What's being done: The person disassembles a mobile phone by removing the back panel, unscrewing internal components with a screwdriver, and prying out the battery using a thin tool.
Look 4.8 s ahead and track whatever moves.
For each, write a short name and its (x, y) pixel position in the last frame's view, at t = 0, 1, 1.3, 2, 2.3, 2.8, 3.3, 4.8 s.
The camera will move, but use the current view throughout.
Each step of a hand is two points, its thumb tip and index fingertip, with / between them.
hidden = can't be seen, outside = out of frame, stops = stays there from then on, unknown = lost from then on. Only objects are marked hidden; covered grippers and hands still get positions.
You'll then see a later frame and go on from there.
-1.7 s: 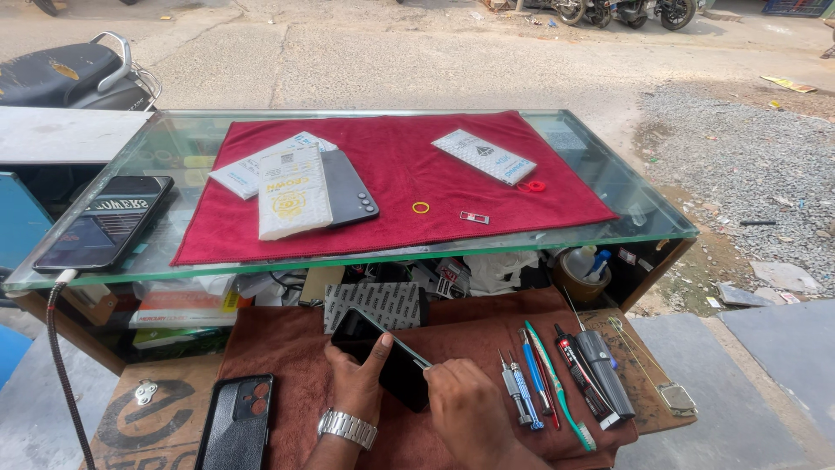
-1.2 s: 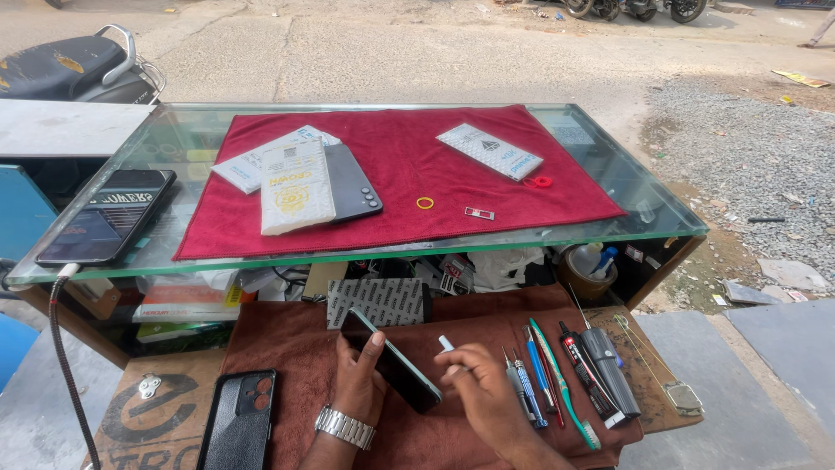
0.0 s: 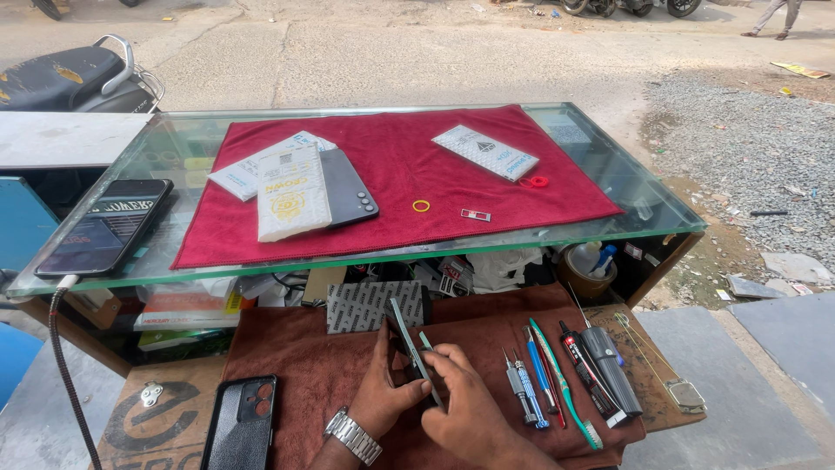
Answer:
black smartphone body: (410, 355) (433, 363) (432, 353) (436, 403) (435, 403) (403, 389) (389, 382) (423, 417)
phone back panel: (416, 355) (455, 370) (452, 357) (438, 377) (433, 385) (425, 398) (409, 389) (420, 372)
thin metal pry tool: (427, 343) (438, 286) (469, 305) (443, 356) (444, 357) (450, 342) (457, 326) (498, 377)
silver precision screwdriver: (515, 385) (515, 385) (515, 385) (515, 385) (515, 385) (515, 385) (515, 385) (535, 388)
left hand: (428, 385)/(384, 319) (448, 401)/(407, 306) (437, 397)/(407, 290) (403, 446)/(439, 354) (404, 443)/(438, 354) (400, 391)/(431, 371) (386, 363)/(415, 375) (420, 385)/(420, 367)
right hand: (434, 410)/(425, 358) (441, 314)/(439, 301) (458, 313)/(449, 301) (466, 394)/(443, 370) (463, 384)/(440, 370) (472, 336)/(444, 357) (431, 372)/(442, 330) (535, 423)/(553, 410)

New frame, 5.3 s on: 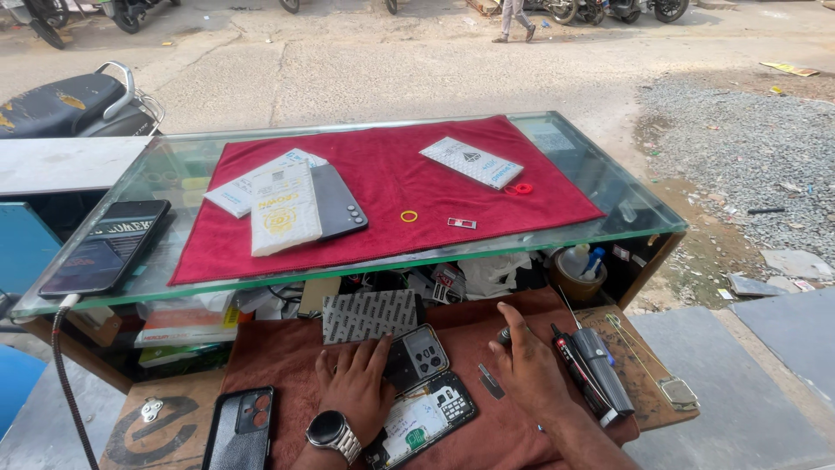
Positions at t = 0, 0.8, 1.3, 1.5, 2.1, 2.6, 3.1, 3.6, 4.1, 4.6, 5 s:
silver precision screwdriver: (505, 336) (446, 363) (435, 366) (429, 370) (404, 357) (407, 364) (417, 376) (425, 362) (415, 358) (451, 350) (448, 351)
left hand: (385, 386)/(385, 329) (375, 399)/(388, 365) (390, 405)/(388, 370) (390, 403)/(388, 370) (411, 416)/(389, 370) (411, 408)/(390, 370) (409, 410)/(389, 371) (400, 394)/(388, 372) (391, 386)/(386, 375) (381, 377)/(381, 363) (380, 377)/(384, 362)
right hand: (491, 346)/(503, 302) (442, 378)/(466, 333) (434, 383)/(451, 338) (429, 383)/(440, 345) (413, 364)/(419, 347) (423, 372)/(423, 344) (436, 374)/(425, 348) (447, 369)/(435, 345) (423, 357)/(430, 342) (454, 353)/(458, 339) (452, 355)/(456, 341)

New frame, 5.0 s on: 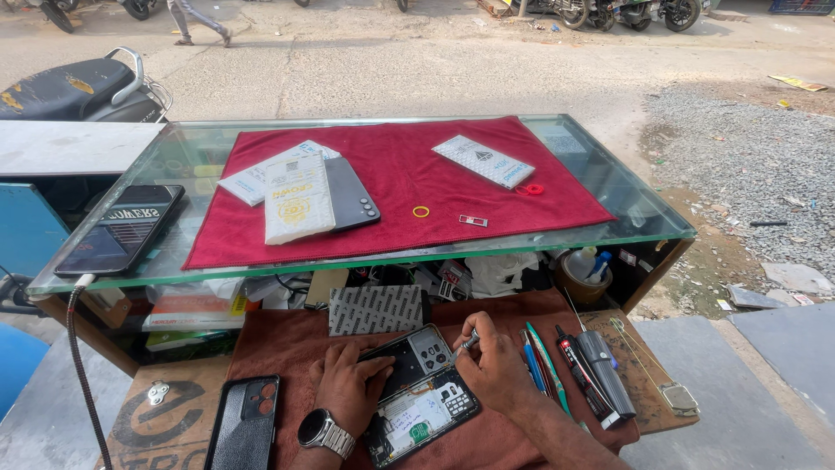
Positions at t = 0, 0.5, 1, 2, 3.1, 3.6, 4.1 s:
silver precision screwdriver: (467, 345) (458, 348) (449, 352) (437, 343) (444, 368) (445, 374) (448, 376)
left hand: (389, 371)/(392, 357) (378, 360)/(378, 339) (382, 369)/(385, 355) (392, 376)/(389, 364) (390, 377)/(389, 355) stops
right hand: (461, 352)/(465, 338) (455, 365)/(442, 340) (452, 357)/(447, 337) (437, 350)/(443, 333) (435, 372)/(446, 363) (454, 388)/(449, 361) (464, 391)/(449, 363)

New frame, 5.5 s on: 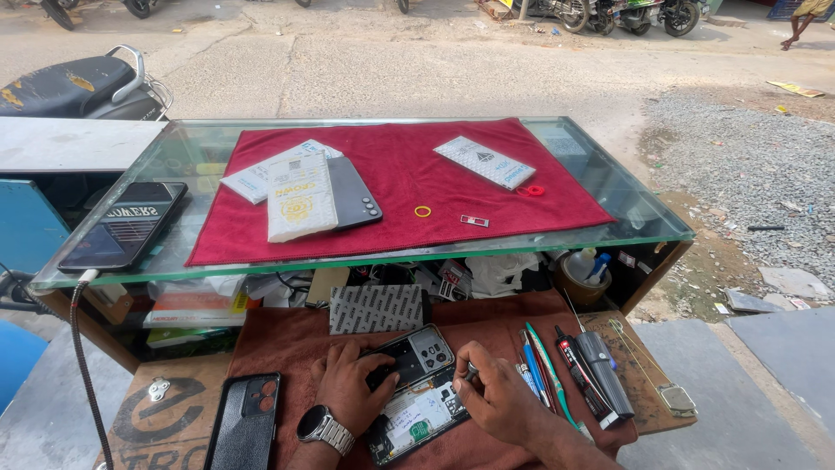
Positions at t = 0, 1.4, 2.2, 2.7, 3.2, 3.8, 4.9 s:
silver precision screwdriver: (468, 373) (448, 390) (467, 393) (428, 349) (505, 367) (494, 382) (484, 394)
left hand: (396, 381)/(390, 361) (395, 379)/(390, 357) (389, 374)/(386, 359) (395, 380)/(390, 365) (398, 375)/(397, 365) (397, 375)/(393, 363) (382, 362)/(389, 352)
right hand: (456, 383)/(460, 375) (466, 416)/(455, 386) (477, 411)/(470, 383) (428, 354)/(437, 333) (505, 369)/(524, 329) (488, 392)/(495, 355) (493, 400)/(483, 379)

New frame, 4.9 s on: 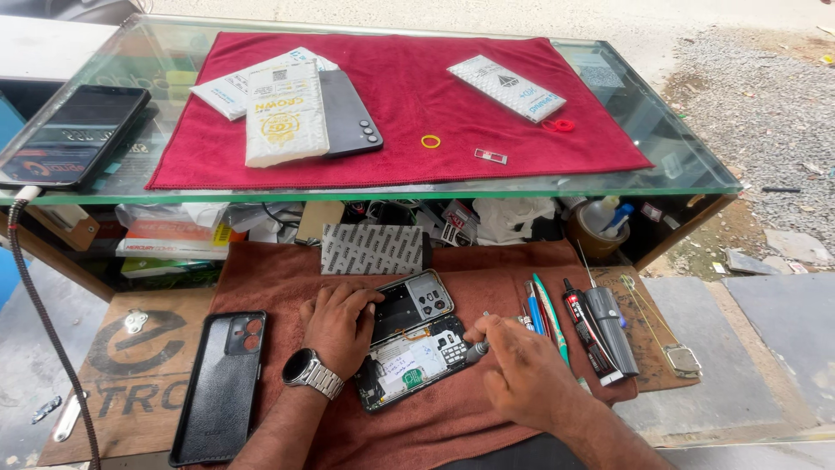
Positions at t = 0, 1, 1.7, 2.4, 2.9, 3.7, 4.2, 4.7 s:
silver precision screwdriver: (478, 350) (445, 294) (499, 330) (490, 336) (493, 333) (489, 305) (483, 318) (466, 327)
left hand: (371, 308)/(379, 298) (385, 320)/(384, 308) stops
right hand: (486, 357)/(478, 335) (453, 297)/(464, 269) (501, 336)/(520, 295) (493, 343)/(492, 320) (482, 343)/(491, 318) (481, 308)/(495, 270) (471, 326)/(478, 306) (481, 335)/(470, 313)

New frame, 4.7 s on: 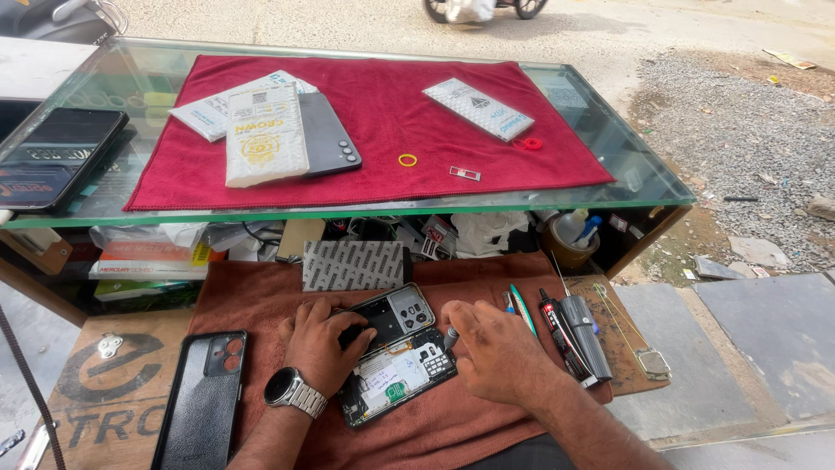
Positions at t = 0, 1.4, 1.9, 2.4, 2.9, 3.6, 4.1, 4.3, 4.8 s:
silver precision screwdriver: (450, 338) (454, 301) (451, 303) (440, 306) (446, 303) (434, 294) (456, 299) (456, 299) (443, 314)
right hand: (465, 345)/(453, 324) (448, 300)/(455, 273) (439, 306)/(446, 283) (439, 312)/(438, 289) (443, 314)/(443, 293) (429, 294)/(438, 267) (448, 301)/(456, 271) (448, 302)/(454, 272) (451, 324)/(445, 302)

